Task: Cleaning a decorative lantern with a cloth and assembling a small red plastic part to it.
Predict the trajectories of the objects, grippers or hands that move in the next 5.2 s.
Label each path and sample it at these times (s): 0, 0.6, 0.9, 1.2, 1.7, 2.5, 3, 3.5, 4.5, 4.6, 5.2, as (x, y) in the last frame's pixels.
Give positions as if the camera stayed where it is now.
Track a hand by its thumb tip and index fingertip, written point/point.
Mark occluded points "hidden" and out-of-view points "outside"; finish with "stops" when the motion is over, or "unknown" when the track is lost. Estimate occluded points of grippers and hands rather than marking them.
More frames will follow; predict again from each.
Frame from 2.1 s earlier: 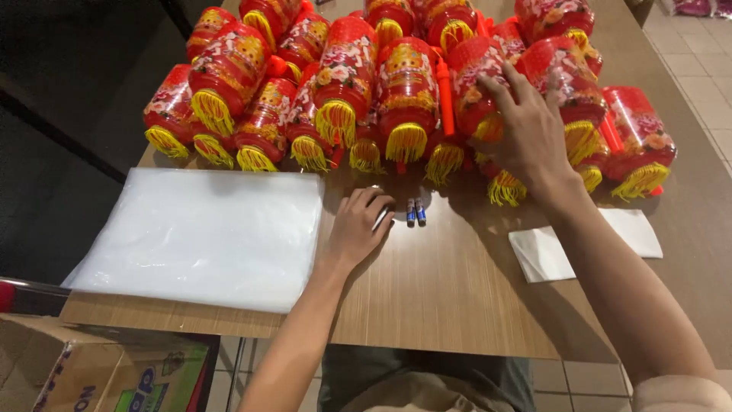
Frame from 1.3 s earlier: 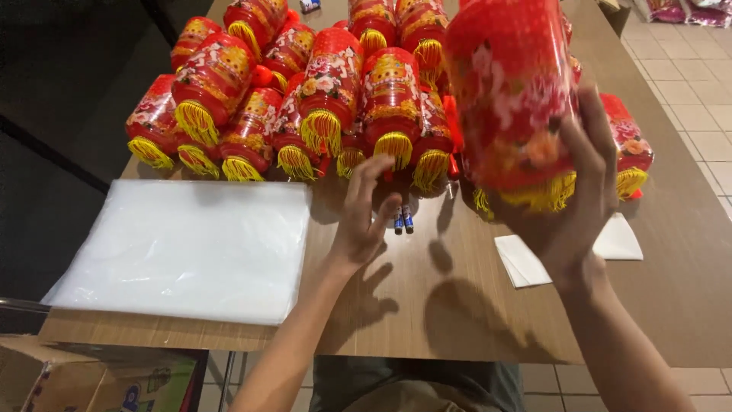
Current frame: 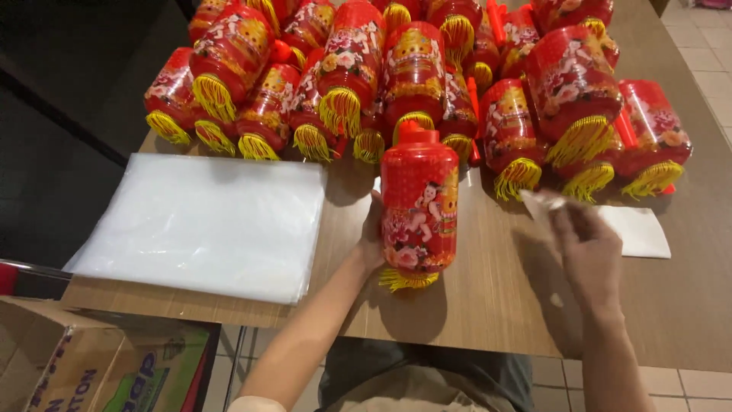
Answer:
red lantern with yellow tassel: (419, 206) (410, 193) (425, 218) (411, 197) (425, 205) (419, 217) (425, 206) (411, 200) (428, 220) (410, 201) (421, 210)
white wiping cloth: (542, 208) (426, 219) (463, 187) (423, 220) (431, 212) (438, 203) (447, 213) (432, 219) (464, 190) (444, 226) (453, 211)
red plastic lantern handle: hidden hidden hidden hidden hidden (491, 217) (489, 218) (476, 211) (498, 224) (478, 211) (483, 217)
left hand: (377, 182)/(426, 177) (372, 173)/(416, 177) (377, 187)/(415, 183) (382, 191)/(412, 178) (409, 201)/(428, 174) (411, 195)/(431, 178) (389, 181)/(417, 174) (397, 189)/(427, 177) (395, 179)/(429, 185) (372, 179)/(402, 180) (383, 186)/(416, 187)
right hand: (556, 212)/(558, 203) (408, 311)/(388, 259) (454, 257)/(447, 174) (422, 311)/(402, 231) (428, 279)/(409, 216) (437, 269)/(426, 192) (449, 233)/(441, 192) (415, 279)/(423, 198) (431, 248)/(460, 162) (420, 288)/(451, 204) (436, 254)/(462, 174)

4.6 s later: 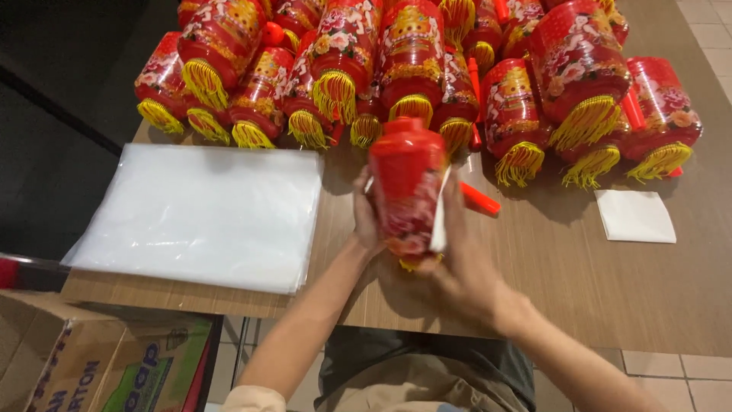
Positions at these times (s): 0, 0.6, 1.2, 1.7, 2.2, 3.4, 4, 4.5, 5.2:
red lantern with yellow tassel: (407, 189) (418, 198) (426, 212) (421, 201) (423, 199) (428, 222) (431, 221) (441, 228) (436, 231)
white wiping cloth: (440, 214) (450, 199) (453, 191) (432, 204) (438, 237) (456, 181) (483, 196) (504, 171) (492, 163)
red plastic lantern handle: (477, 198) (482, 205) (493, 212) (486, 207) (479, 204) hidden (508, 217) hidden hidden
left hand: (368, 167)/(399, 167) (379, 174)/(413, 174) (392, 178)/(435, 176) (401, 183)/(436, 174) (384, 163)/(429, 167) (411, 185)/(444, 187) (397, 182)/(437, 191) (413, 197)/(453, 205) (393, 192)/(442, 202)
right hand: (416, 278)/(448, 192) (432, 243)/(458, 160) (422, 239)/(464, 155) (402, 258)/(433, 175) (406, 293)/(436, 210) (424, 222)/(431, 155) (447, 236)/(480, 156) (516, 186)/(499, 138) (505, 160)/(473, 154)

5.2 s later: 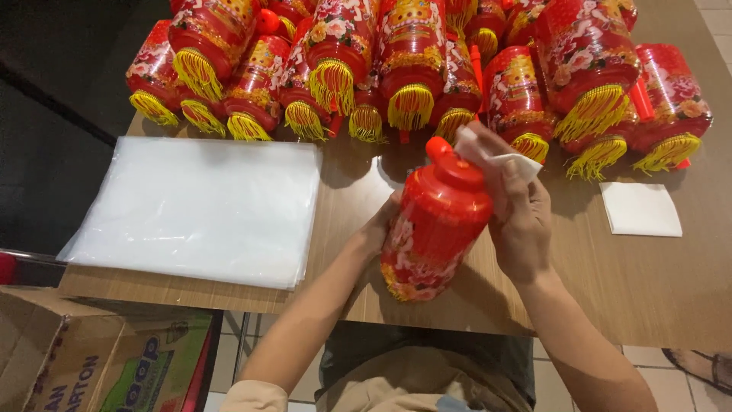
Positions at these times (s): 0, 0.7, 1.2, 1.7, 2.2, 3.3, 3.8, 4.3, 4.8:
red lantern with yellow tassel: (436, 227) (434, 203) (434, 204) (423, 199) (427, 195) hidden hidden hidden hidden
white wiping cloth: (494, 157) (465, 208) (470, 171) (459, 215) (465, 166) (496, 138) (431, 162) (483, 149) (481, 146)
left hand: (392, 187)/(442, 197) (380, 167)/(436, 167) (404, 183)/(435, 177) (385, 168)/(432, 167) (384, 155)/(440, 163) unknown
right hand: (508, 154)/(475, 147) (462, 226)/(490, 172) (475, 194)/(491, 132) (455, 240)/(462, 191) (459, 187)/(464, 127) (515, 148)/(502, 130) (435, 177)/(412, 166) (479, 149)/(479, 149) (498, 157)/(492, 134)

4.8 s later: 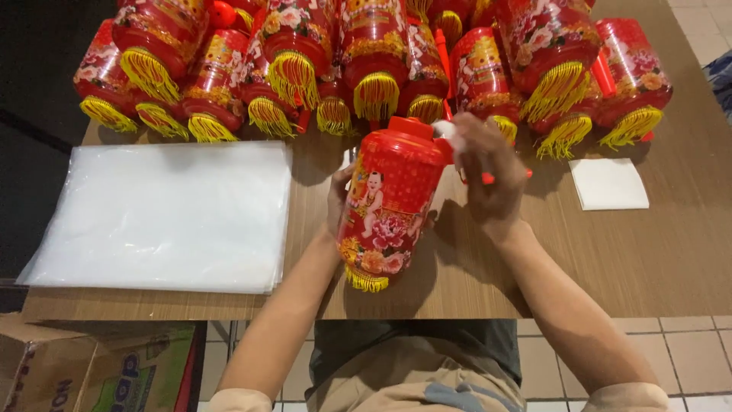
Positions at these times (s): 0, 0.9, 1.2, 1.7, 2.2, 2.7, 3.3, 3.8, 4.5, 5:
red lantern with yellow tassel: hidden hidden (394, 200) (402, 188) (394, 182) (379, 164) (394, 197) (396, 219) (363, 233) (342, 216)
white wiping cloth: (447, 137) (445, 145) (458, 146) (452, 176) (439, 252) (419, 204) (410, 160) (411, 162) (435, 140) (417, 181)
red plastic lantern handle: hidden hidden hidden (499, 170) (436, 142) (431, 138) (441, 136) (438, 149) (433, 167) (413, 176)
right hand: (464, 148)/(457, 124) (440, 158)/(439, 134) (438, 153)/(453, 140) (469, 204)/(440, 157) (425, 285)/(433, 250) (393, 262)/(383, 239) (400, 208)/(406, 130) (419, 208)/(400, 164) (448, 144)/(440, 140) (425, 187)/(410, 165)

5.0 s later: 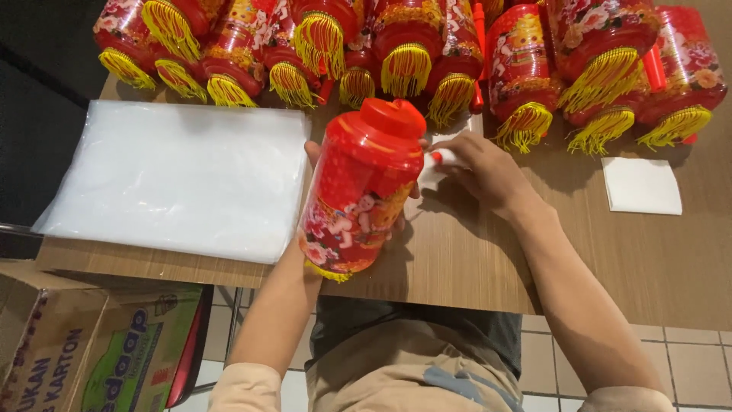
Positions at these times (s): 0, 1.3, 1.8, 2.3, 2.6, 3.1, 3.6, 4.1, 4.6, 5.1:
red lantern with yellow tassel: (361, 190) (349, 136) stops
white wiping cloth: (440, 162) (461, 140) (487, 121) (461, 133) (463, 130) (471, 141) (459, 134) (485, 130) (462, 136) (470, 138)
red plastic lantern handle: (436, 157) (467, 159) (455, 154) (461, 165) (462, 158) (457, 169) (463, 158) (466, 150) (461, 152) (458, 160)
left hand: (388, 184)/(410, 140) (459, 192)/(467, 173) (462, 176)/(468, 163) (464, 185)/(465, 171) (465, 180)/(468, 172) (467, 190)/(452, 167) (466, 177)/(466, 188) (462, 169)/(464, 156) (457, 166)/(457, 153) (457, 179)/(446, 161)
right hand: (448, 169)/(434, 144) (458, 145)/(475, 135) (524, 117)/(492, 116) (475, 129)/(475, 123) (480, 119)/(473, 110) (470, 130)/(467, 124) (477, 126)/(458, 133) (501, 111)/(492, 150) (470, 129)/(461, 128) (476, 127)/(471, 119)

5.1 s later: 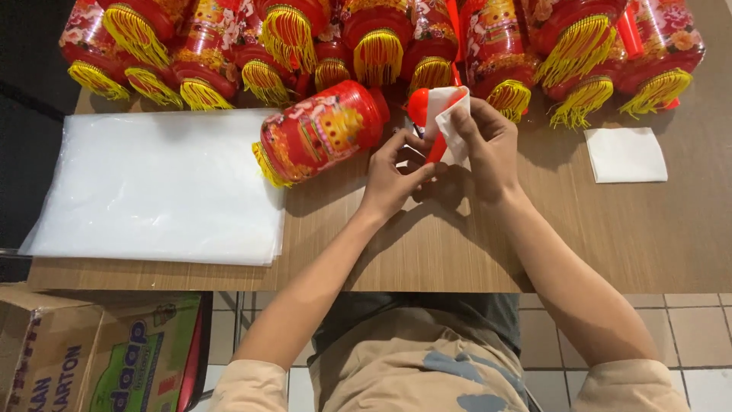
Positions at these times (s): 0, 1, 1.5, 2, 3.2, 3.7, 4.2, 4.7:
white wiping cloth: (448, 121) (444, 121) (430, 131) (437, 124) stops
left hand: (440, 164)/(427, 147) (442, 161)/(444, 150) (438, 171)/(422, 156) (450, 173)/(430, 146) stops
right hand: (453, 109)/(449, 102) (450, 114)/(446, 113) (430, 125)/(430, 119) (440, 119)/(437, 118) (432, 122)/(429, 114) stops

